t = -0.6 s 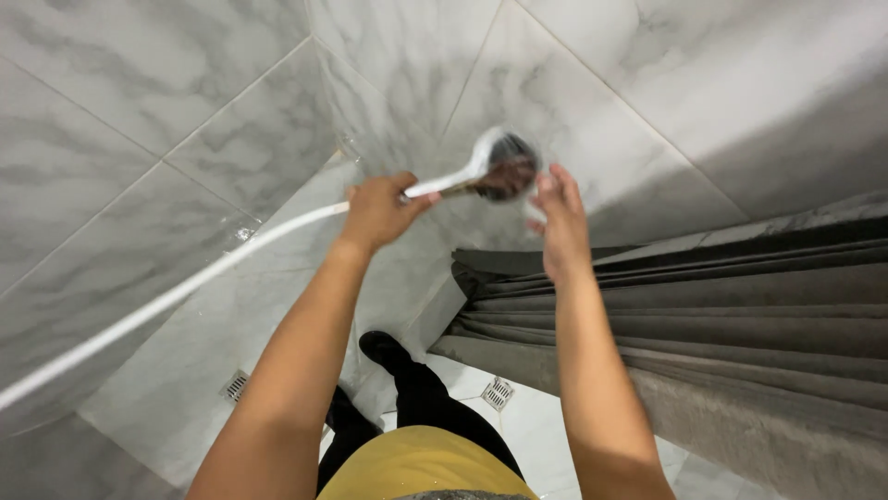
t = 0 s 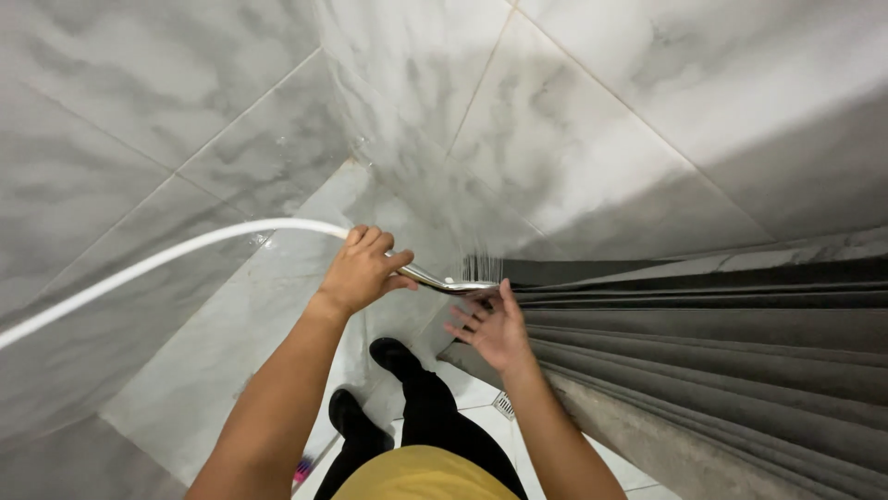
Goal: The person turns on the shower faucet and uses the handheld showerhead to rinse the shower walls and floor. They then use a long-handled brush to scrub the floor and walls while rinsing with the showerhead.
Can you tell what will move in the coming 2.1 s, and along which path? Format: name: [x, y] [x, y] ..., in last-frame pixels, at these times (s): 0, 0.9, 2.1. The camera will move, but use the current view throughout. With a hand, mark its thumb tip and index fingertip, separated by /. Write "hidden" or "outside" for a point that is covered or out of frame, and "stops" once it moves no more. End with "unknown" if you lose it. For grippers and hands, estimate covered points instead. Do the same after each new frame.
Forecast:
chrome handheld showerhead with white hose: [447, 286] [422, 325] [478, 349]
left hand: [410, 285]/[407, 258] [380, 339]/[377, 316] [447, 353]/[438, 332]
right hand: [507, 280]/[484, 289] [470, 305]/[461, 318] [539, 337]/[505, 347]

